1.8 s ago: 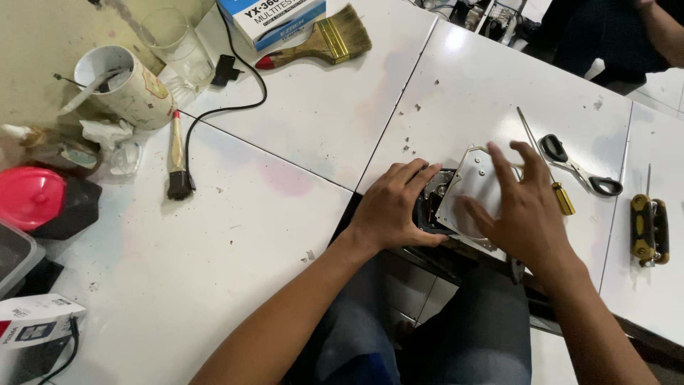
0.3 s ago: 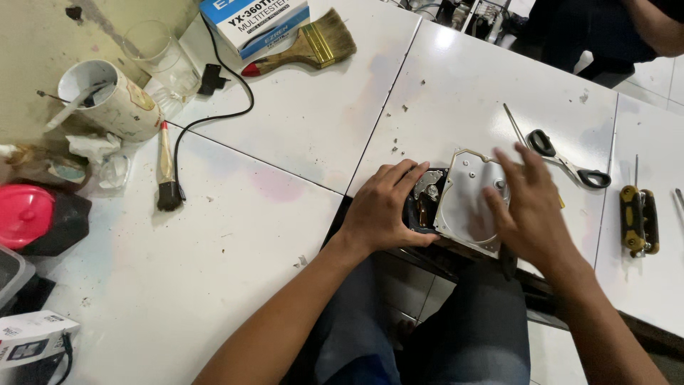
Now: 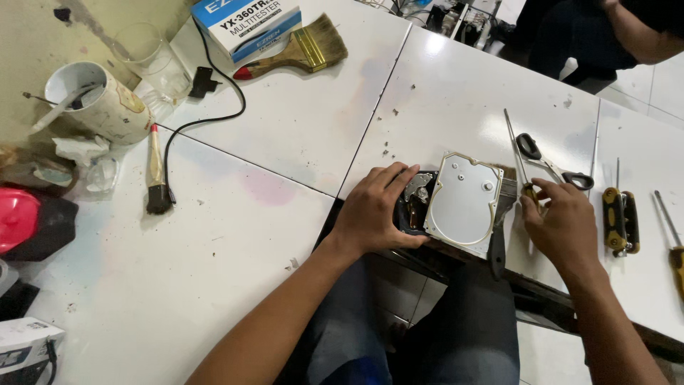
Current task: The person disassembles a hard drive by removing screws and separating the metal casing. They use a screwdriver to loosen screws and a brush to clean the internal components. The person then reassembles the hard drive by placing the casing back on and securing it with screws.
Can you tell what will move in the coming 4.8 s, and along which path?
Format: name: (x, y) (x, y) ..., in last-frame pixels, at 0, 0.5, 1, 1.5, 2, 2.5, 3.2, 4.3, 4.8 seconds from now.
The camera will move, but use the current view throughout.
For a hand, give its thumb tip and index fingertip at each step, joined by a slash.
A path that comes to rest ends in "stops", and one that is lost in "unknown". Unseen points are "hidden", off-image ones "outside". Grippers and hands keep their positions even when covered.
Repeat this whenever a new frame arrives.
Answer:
thin yellow-handled screwdriver: (523, 174) (574, 160) (490, 226) (469, 248) (450, 256) (441, 264) (442, 266) (430, 281) (481, 255)
right hand: (523, 199)/(532, 179) (603, 176)/(572, 169) (512, 242)/(505, 231) (480, 265)/(476, 249) (456, 290)/(456, 256) (445, 298)/(446, 264) (445, 299)/(443, 269) (429, 314)/(431, 285) (490, 264)/(492, 256)

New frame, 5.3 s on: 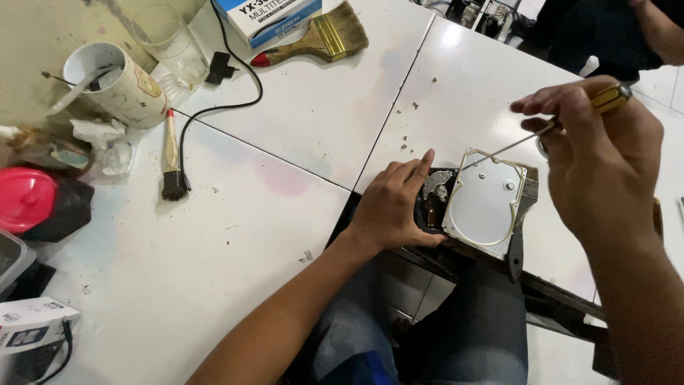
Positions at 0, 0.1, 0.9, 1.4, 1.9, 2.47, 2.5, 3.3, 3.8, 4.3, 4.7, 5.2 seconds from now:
thin yellow-handled screwdriver: (545, 129) (533, 128) (485, 147) (486, 147) (478, 151) (470, 163) (470, 162) (478, 151) (529, 143) (521, 138) (526, 135) (516, 142)
right hand: (568, 90)/(557, 108) (590, 80)/(594, 105) (551, 86)/(529, 137) (550, 85)/(528, 137) (524, 100)/(506, 149) (508, 122)/(497, 169) (507, 120)/(496, 169) (538, 89)/(516, 140) (620, 90)/(584, 136) (611, 81)/(574, 130) (617, 78)/(581, 130) (589, 90)/(563, 136)

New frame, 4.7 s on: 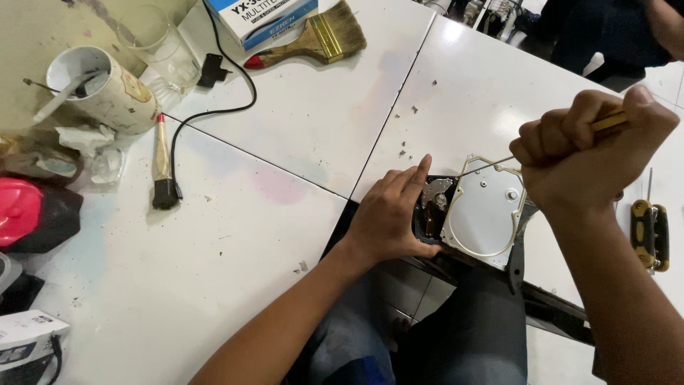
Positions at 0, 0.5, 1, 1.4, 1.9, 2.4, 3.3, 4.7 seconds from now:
silver hard drive cover: (484, 211) (484, 211) (484, 211) (484, 211) (484, 211) (484, 211) (484, 211) (498, 207)
thin yellow-handled screwdriver: (529, 152) (517, 158) (503, 168) (483, 153) (443, 106) (427, 105) (563, 90) (612, 203)
left hand: (438, 253)/(427, 156) (437, 252)/(427, 157) (440, 252)/(434, 178) (438, 251)/(427, 169) (435, 255)/(426, 163) (435, 256)/(426, 156) (438, 252)/(432, 179) (445, 226)/(440, 181)
right hand: (628, 96)/(587, 148) (597, 108)/(568, 153) (593, 120)/(559, 167) (563, 97)/(536, 147) (470, 13)/(464, 64) (433, 34)/(436, 60) (634, 24)/(633, 57) (486, 256)/(485, 225)

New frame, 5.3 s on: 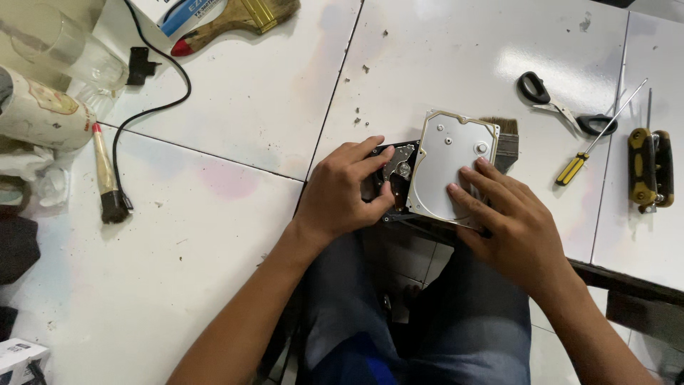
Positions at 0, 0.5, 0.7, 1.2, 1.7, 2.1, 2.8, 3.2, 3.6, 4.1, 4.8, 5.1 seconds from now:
black hard drive body: (404, 181) (403, 179) (404, 181) (404, 182) (399, 181) (398, 179) (412, 180) (424, 178) (426, 177) (449, 175) (483, 140) (476, 133)
silver hard drive cover: (453, 169) (454, 166) (454, 166) (455, 166) (450, 170) (451, 171) (428, 168) (428, 166) (427, 165) (466, 162) (503, 136) (494, 137)
black-handled flat brush: (507, 157) (507, 157) (507, 157) (507, 157) (507, 157) (507, 157) (507, 157) (504, 173) (553, 160) (552, 191) stops
left hand: (385, 185)/(394, 149) (388, 182)/(393, 150) (390, 186)/(393, 149) (402, 189)/(393, 152) (389, 185)/(390, 152) (404, 232)/(389, 122) (394, 227)/(411, 166) (398, 222)/(412, 163) (394, 219)/(412, 162) (431, 227)/(466, 119) (451, 180)/(504, 71) (443, 173)/(481, 67)
right hand: (456, 223)/(450, 190) (455, 220)/(452, 187) (458, 218)/(453, 186) (460, 218)/(456, 186) (450, 222)/(448, 192) (451, 221)/(446, 191) (448, 219)/(438, 186) (501, 211)/(504, 187) (533, 193)/(545, 170) (459, 238)/(451, 116) (489, 198)/(493, 84) (480, 198)/(482, 85)

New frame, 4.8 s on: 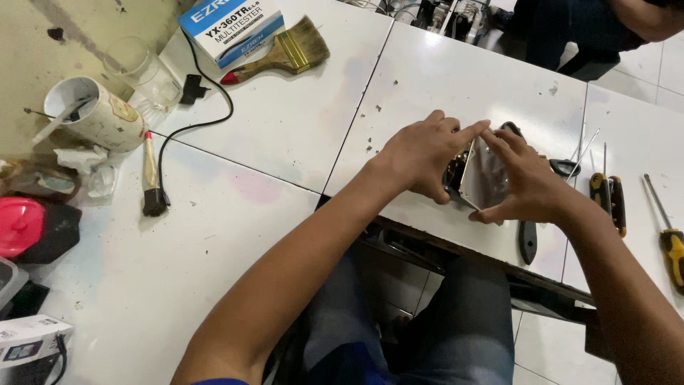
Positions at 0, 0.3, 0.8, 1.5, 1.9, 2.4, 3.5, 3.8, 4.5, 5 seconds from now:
black hard drive body: (470, 171) (465, 166) (459, 168) (455, 160) (456, 154) (456, 154) (456, 154) (456, 154) (470, 159) (494, 126)
silver hard drive cover: (487, 171) (479, 171) (478, 170) (474, 164) (477, 163) (478, 164) (479, 157) (479, 157) (497, 152) (596, 145)
left hand: (444, 203)/(487, 120) (438, 198)/(470, 116) (445, 199)/(469, 117) (445, 195)/(462, 120) (421, 195)/(418, 182) (417, 186)/(420, 179) (418, 180)/(415, 175) (414, 174)/(413, 170) (457, 201)/(471, 121) (495, 149)/(472, 141)
right hand: (475, 220)/(479, 130) (468, 221)/(471, 130) (472, 219)/(472, 129) (470, 213)/(473, 128) (471, 212)/(473, 129) (469, 213)/(473, 129) (469, 204)/(477, 126) (471, 205)/(477, 126) (480, 200)/(498, 116) (571, 166)/(592, 108)

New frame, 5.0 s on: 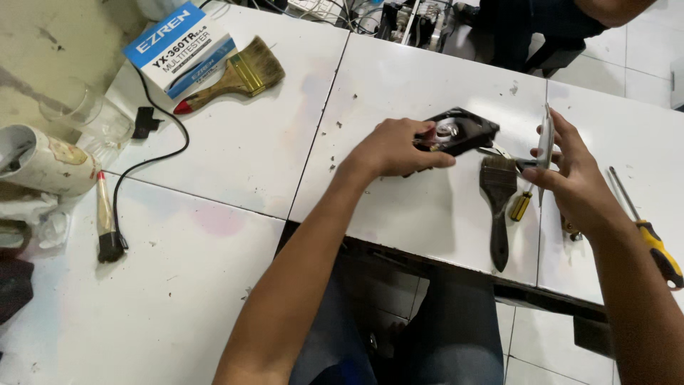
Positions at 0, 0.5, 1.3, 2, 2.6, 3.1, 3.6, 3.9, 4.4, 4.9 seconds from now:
black hard drive body: (449, 137) (417, 150) (400, 203) (444, 231) (443, 238) (448, 220) (459, 212) (465, 201) stops
silver hard drive cover: (545, 153) (477, 210) (469, 201) (496, 194) (510, 181) stops
left hand: (451, 161)/(431, 151) (397, 139)/(436, 149) (379, 184)/(414, 190) (441, 229)/(459, 231) (416, 182)/(464, 249) (414, 209)/(426, 194) (446, 231)/(453, 185) (455, 237)/(477, 223) (449, 244)/(475, 227) (451, 246)/(478, 231)
right hand: (528, 171)/(546, 110) (428, 251)/(441, 167) (440, 224)/(453, 174) (483, 201)/(484, 173) (470, 204)/(457, 187) (485, 190)/(473, 182) (507, 180)/(487, 168) (575, 182)/(501, 167) (484, 191)/(492, 173) (487, 203)/(496, 170)

